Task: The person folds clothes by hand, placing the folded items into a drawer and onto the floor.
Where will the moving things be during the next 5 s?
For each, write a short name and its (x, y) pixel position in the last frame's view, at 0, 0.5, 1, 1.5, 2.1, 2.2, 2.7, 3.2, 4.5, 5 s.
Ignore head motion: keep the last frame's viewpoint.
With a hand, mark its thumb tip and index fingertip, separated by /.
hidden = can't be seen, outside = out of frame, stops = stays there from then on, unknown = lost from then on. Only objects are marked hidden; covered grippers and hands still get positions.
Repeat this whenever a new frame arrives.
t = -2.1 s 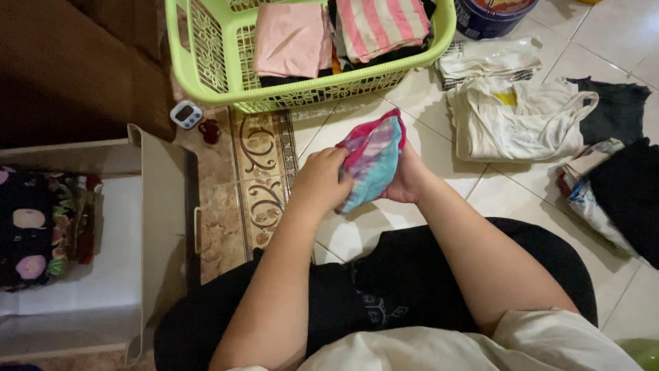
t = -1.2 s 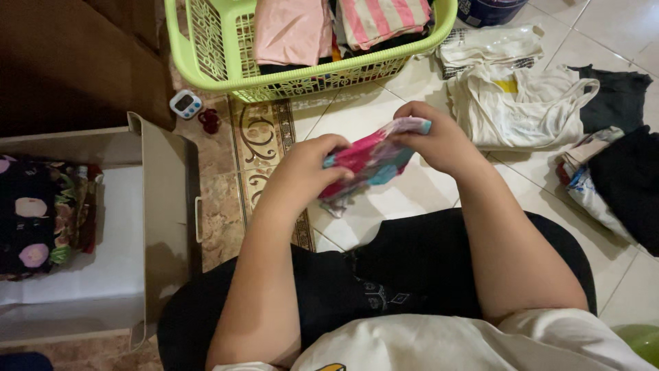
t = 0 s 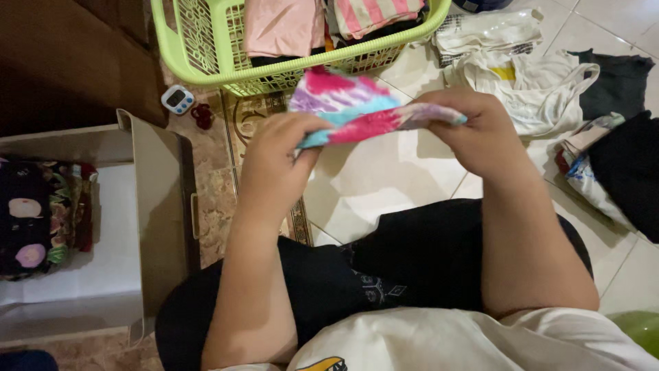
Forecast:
pink, blue and purple tie-dye garment: (355, 111) (353, 155) (356, 161) (354, 158) (356, 170) (356, 164) (355, 155) (355, 152) (367, 157) (364, 155)
left hand: (320, 146)/(324, 126) (333, 223)/(338, 219) (335, 233)/(342, 222) (338, 220)/(340, 209) (321, 188)/(331, 171) (323, 168)/(328, 153) (315, 146)/(307, 129) (348, 162)/(339, 137) (342, 153)/(330, 148) (332, 153)/(323, 145)
right hand: (420, 121)/(412, 108) (391, 216)/(395, 207) (387, 239)/(377, 216) (396, 209)/(392, 201) (394, 166)/(385, 159) (391, 147)/(383, 139) (387, 119)/(393, 109) (365, 143)/(365, 118) (423, 158)/(426, 145) (396, 122)/(406, 124)

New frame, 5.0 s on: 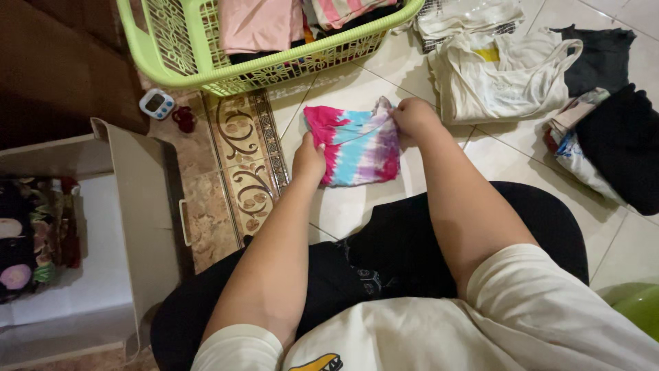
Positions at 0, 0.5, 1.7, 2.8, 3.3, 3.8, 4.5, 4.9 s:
pink, blue and purple tie-dye garment: (354, 145) (347, 142) outside (596, 52) stops
pink and cream striped garment: (348, 9) (348, 9) (348, 9) (348, 9) outside (260, 108) (337, 129) (338, 150)
left hand: (322, 144)/(312, 136) (323, 131)/(320, 124) (601, 77)/(588, 46) (300, 91)/(285, 66) (305, 95)/(302, 85) (269, 96)/(315, 76) (324, 126)/(320, 111) (318, 160)/(309, 151)
right hand: (387, 110)/(397, 112) (365, 126)/(370, 130) outside (355, 14)/outside outside (346, 135)/(335, 112) (369, 115)/(364, 101) (367, 161)/(375, 171)

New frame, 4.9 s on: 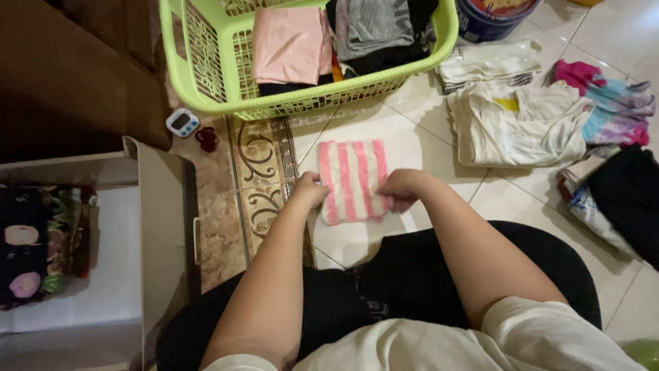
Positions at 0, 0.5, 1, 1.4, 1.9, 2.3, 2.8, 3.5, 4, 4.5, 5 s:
pink and cream striped garment: (353, 181) (344, 176) (342, 178) (339, 177) (348, 163) (354, 163) (349, 166) (349, 167) (348, 164) (350, 164) (341, 165)
left hand: (328, 189)/(319, 179) (346, 204)/(340, 173) (336, 210)/(351, 161) (307, 186)/(296, 169) (305, 168)/(303, 167) (327, 171)/(323, 174) (325, 191)/(312, 197) (327, 191)/(309, 198) (319, 185)/(314, 179) (346, 176)/(334, 150) (326, 172)/(313, 167)
right hand: (376, 191)/(384, 202) (354, 188)/(346, 166) (375, 184)/(378, 147) (351, 175)/(349, 148) (364, 165)/(367, 135) (342, 196)/(332, 174) (357, 180)/(358, 169) (344, 174)/(343, 156) (368, 147)/(373, 124) (359, 155)/(358, 133) (364, 171)/(373, 167)

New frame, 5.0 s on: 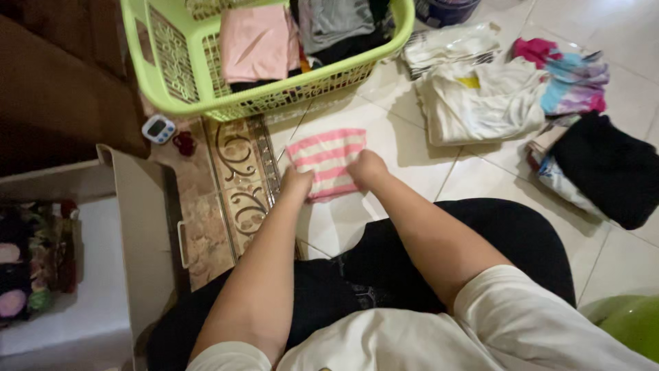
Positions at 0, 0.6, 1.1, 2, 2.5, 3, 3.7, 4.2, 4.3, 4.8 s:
pink and cream striped garment: (328, 163) (405, 122) (525, 108) (568, 78) stops
gray lettered shirt: (336, 21) (336, 21) (336, 21) (336, 21) (336, 21) (341, 5) (348, 126) (340, 171) (339, 170) (324, 160)
left hand: (313, 171)/(300, 166) (392, 146)/(386, 134) (529, 127)/(520, 106) (349, 162)/(333, 137) (318, 144)/(307, 121) (321, 143)/(315, 126) (270, 135)/(326, 123) (342, 150)/(352, 160) (337, 153)/(351, 162) (274, 153)/(294, 152)
right hand: (350, 167)/(360, 163) (466, 108)/(476, 90) (641, 95)/(629, 88) (583, 88)/(625, 79) (384, 83)/(384, 62) (360, 10)/(380, 14) (393, 105)/(381, 90) (354, 147)/(333, 154) (341, 156)/(327, 165) (362, 138)/(350, 143)

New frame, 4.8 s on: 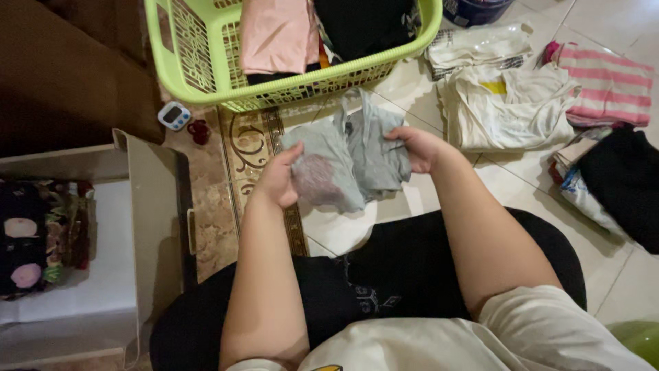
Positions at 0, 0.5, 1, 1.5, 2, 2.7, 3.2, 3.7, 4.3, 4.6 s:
left hand: (300, 144)/(319, 145) (306, 173)/(297, 163) (310, 184)/(294, 182) (307, 189)/(297, 186) (298, 188)/(291, 184) (299, 167)/(302, 155) (302, 173)/(300, 159) (302, 179)/(290, 169) (398, 210)/(400, 205) (389, 209)/(392, 208)
right hand: (388, 135)/(374, 139) (400, 141)/(405, 130) (397, 185)/(404, 174) (408, 163)/(409, 163) (398, 145)/(406, 132) (379, 114)/(376, 106) (384, 125)/(384, 114) (386, 128)/(390, 114) (410, 157)/(411, 148) (416, 164)/(419, 150)

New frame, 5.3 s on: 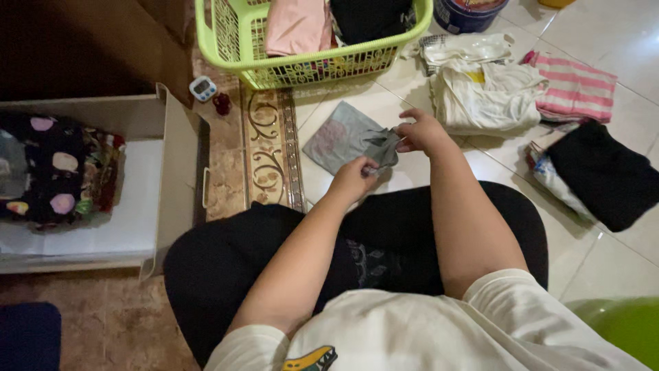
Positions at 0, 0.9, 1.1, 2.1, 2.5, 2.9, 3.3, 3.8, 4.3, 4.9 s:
gray lettered shirt: (350, 142) (340, 142) (340, 142) (348, 131) (346, 122) (365, 127) (393, 129) (493, 111) (582, 88) (577, 92)
left hand: (376, 180)/(374, 167) (318, 147)/(307, 145) (312, 146)/(309, 142) (340, 140)/(327, 120) (318, 122)/(350, 124) (311, 111)/(355, 105) (344, 110)/(382, 106) (466, 118)/(459, 98) (552, 82)/(537, 67) (535, 83)/(525, 75)
right hand: (398, 131)/(400, 120) (359, 120)/(361, 109) (363, 126)/(368, 118) (355, 129)/(356, 120) (331, 133)/(333, 123) (394, 100)/(398, 92) (430, 117)/(421, 114) (538, 105)/(538, 93) (630, 94)/(643, 88) (612, 112)/(617, 107)

